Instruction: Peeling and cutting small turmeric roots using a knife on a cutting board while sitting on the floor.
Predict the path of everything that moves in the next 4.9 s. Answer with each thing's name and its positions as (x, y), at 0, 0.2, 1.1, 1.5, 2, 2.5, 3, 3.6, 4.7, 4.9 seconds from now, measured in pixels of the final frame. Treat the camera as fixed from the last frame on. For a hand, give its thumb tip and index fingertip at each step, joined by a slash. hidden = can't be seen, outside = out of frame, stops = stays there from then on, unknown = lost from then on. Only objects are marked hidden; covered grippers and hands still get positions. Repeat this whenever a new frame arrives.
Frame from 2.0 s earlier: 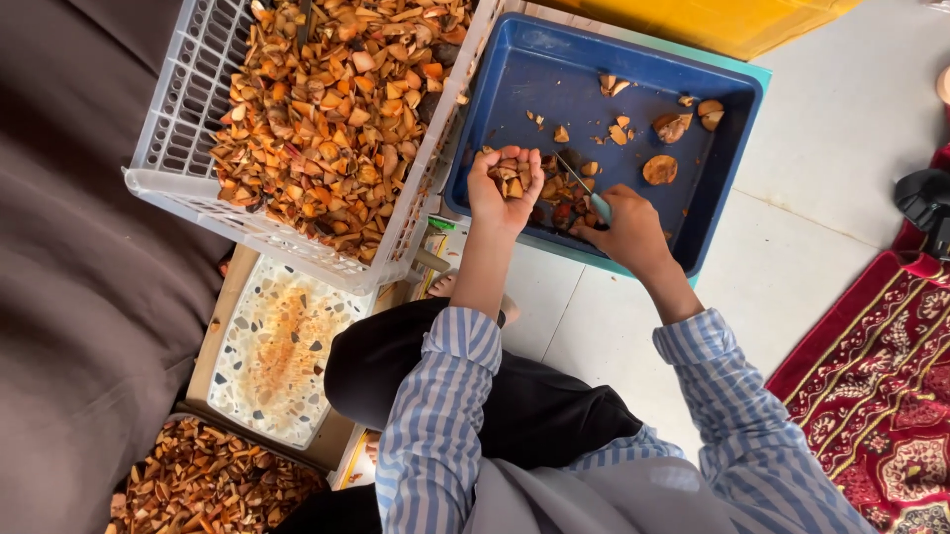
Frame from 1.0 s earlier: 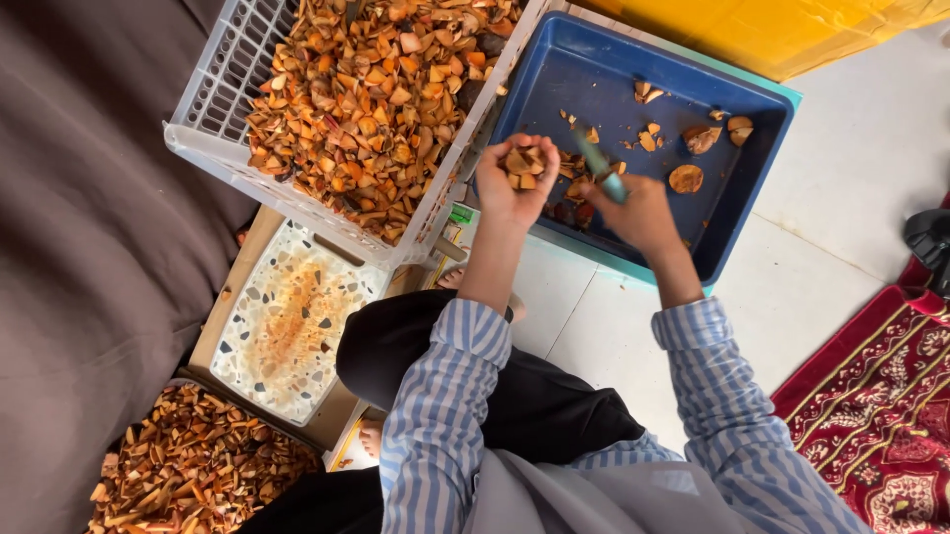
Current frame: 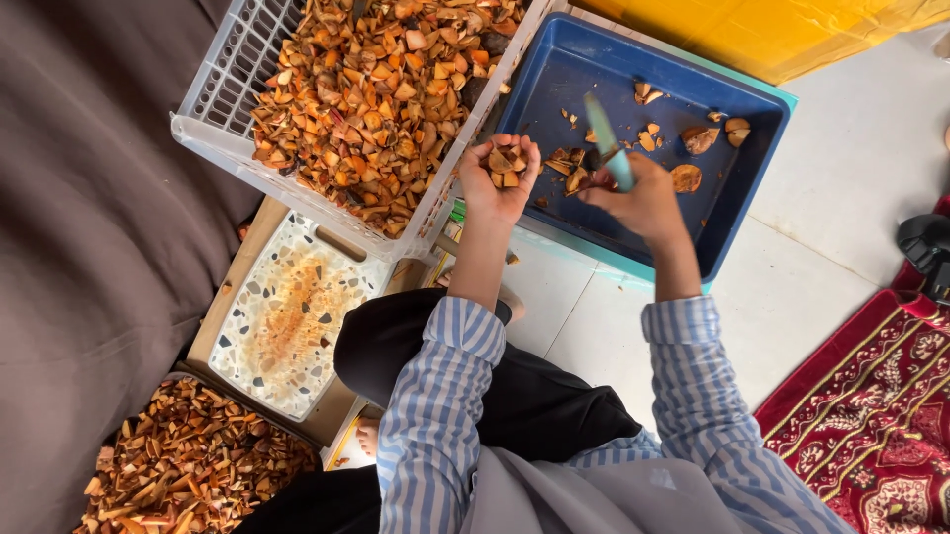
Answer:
small teal knife: (607, 142) (627, 114) (704, 110) (726, 118) (608, 162) (593, 171) (277, 319) (254, 336) (299, 346) (307, 323)
handful of turmeric pieces: (505, 165) (533, 172) (535, 175) (526, 172) (502, 168) (290, 335) (279, 378) (256, 362) stops
rounded turmeric chunk: (736, 131) (736, 131) (720, 129) (714, 129) hidden hidden hidden hidden hidden hidden
left hand: (493, 145)/(507, 142) (519, 149)/(536, 148) (526, 148)/(542, 146) (516, 147)/(532, 143) (489, 141)/(504, 136) (257, 308)/(264, 304) (259, 381)/(262, 373) (242, 374)/(247, 353) (280, 398)/(255, 400) (275, 395)/(253, 398)
right hand: (581, 199)/(596, 186) (582, 191)/(599, 168) (709, 141)/(715, 125) (705, 141)/(716, 134) (602, 191)/(598, 174) (577, 194)/(595, 186) (282, 355)/(286, 343) (253, 359)/(256, 338) (312, 364)/(303, 357) (315, 337)/(306, 337)

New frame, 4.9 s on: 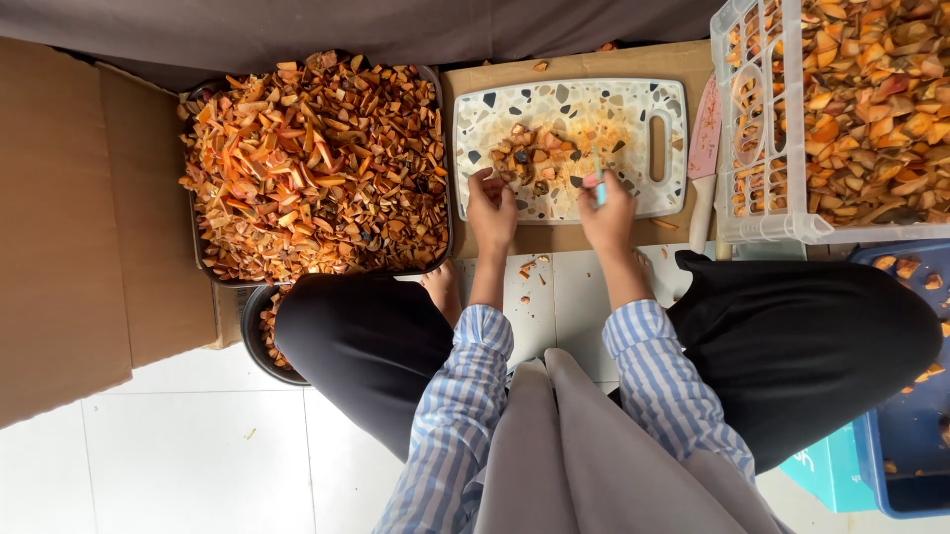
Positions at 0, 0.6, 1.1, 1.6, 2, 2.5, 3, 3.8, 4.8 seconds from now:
small teal knife: (598, 175) (587, 177) (612, 180) (576, 214) (569, 210) (570, 207) (571, 210) (593, 203) (576, 208)
left hand: (505, 189)/(488, 171) (540, 206)/(528, 195) (542, 202)/(534, 195) (553, 196)/(550, 191) (553, 197)/(549, 193) (554, 195)/(550, 194) (556, 197)/(550, 196) (552, 183)/(547, 175) (565, 203)/(557, 197)
right hand: (583, 191)/(584, 184) (583, 205)/(585, 179) (607, 205)/(617, 182) (579, 237)/(585, 227) (573, 234)/(578, 234) (569, 231)/(578, 233) (571, 230)/(581, 234) (594, 225)/(598, 228) (580, 231)/(583, 232)

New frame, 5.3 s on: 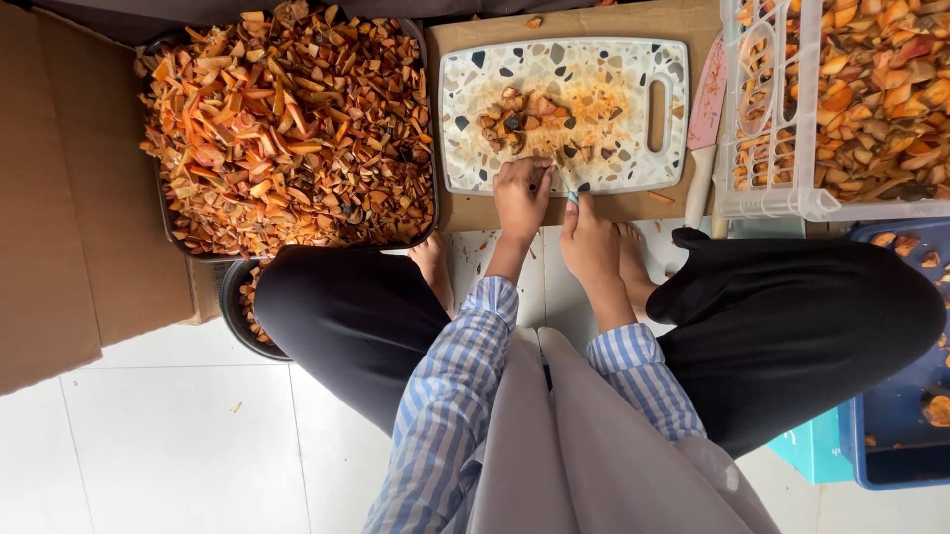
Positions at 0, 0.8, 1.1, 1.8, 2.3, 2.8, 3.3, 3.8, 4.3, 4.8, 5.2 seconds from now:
left hand: (554, 169)/(548, 166) (551, 166)/(551, 163) (501, 164)/(500, 145) (527, 181)/(525, 173) (551, 181)/(551, 163) (551, 174)/(548, 171) (548, 172)/(547, 173) (546, 170)/(547, 172) (546, 170)/(544, 171) (518, 177)/(518, 171) (524, 168)/(517, 159)

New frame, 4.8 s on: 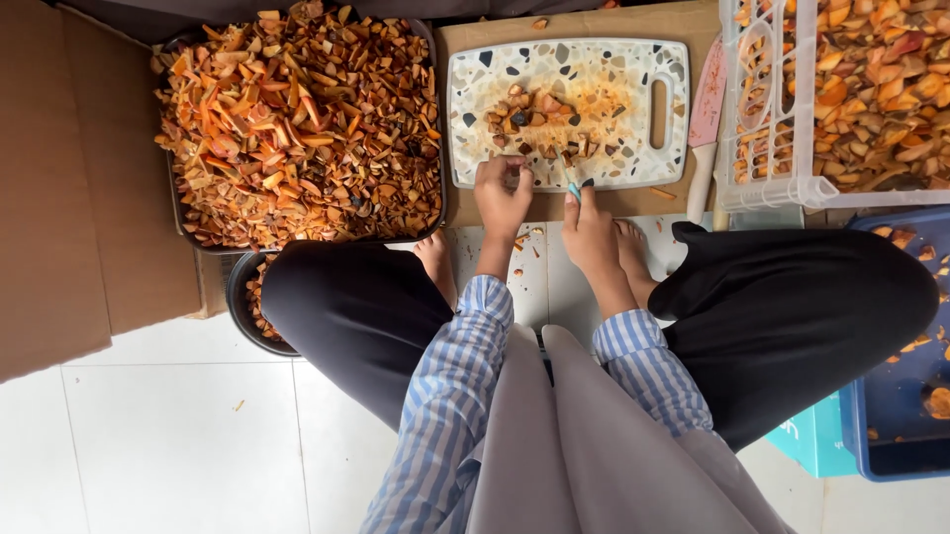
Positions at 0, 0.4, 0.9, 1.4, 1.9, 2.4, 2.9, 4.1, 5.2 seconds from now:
small teal knife: (570, 178) (574, 176) (564, 184) (556, 185) (548, 177) (552, 181) (555, 177) (547, 191) (547, 180)
left hand: (525, 168)/(525, 161) (530, 159)/(523, 150) (536, 181)/(524, 167) (533, 172)/(534, 168) (532, 170)/(534, 165) (509, 162)/(501, 152) (524, 167)/(519, 155) (524, 168)/(521, 161) (531, 166)/(531, 166)
right hand: (569, 197)/(575, 203) (571, 195)/(577, 194) (564, 199)/(567, 201) (560, 201)/(565, 209) (554, 193)/(560, 201) (558, 199)/(561, 205) (561, 201)/(563, 206) (553, 208)/(557, 215) (552, 198)/(555, 207)

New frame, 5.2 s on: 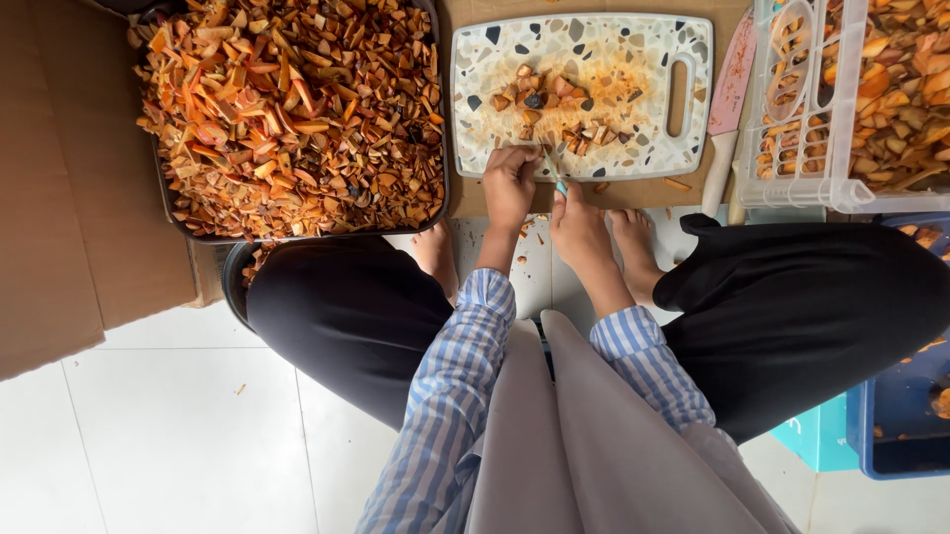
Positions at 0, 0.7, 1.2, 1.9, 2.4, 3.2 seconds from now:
small teal knife: (555, 172) (574, 165) (567, 171) (549, 172) stops
left hand: (538, 156)/(539, 157) (549, 160)/(546, 154) (526, 146)/(521, 138) (527, 155)/(533, 159) stops
right hand: (560, 192)/(563, 200) (578, 187)/(581, 192) (570, 194)/(575, 199) (553, 195)/(554, 203) (551, 192)/(553, 198) (545, 197)/(552, 209)

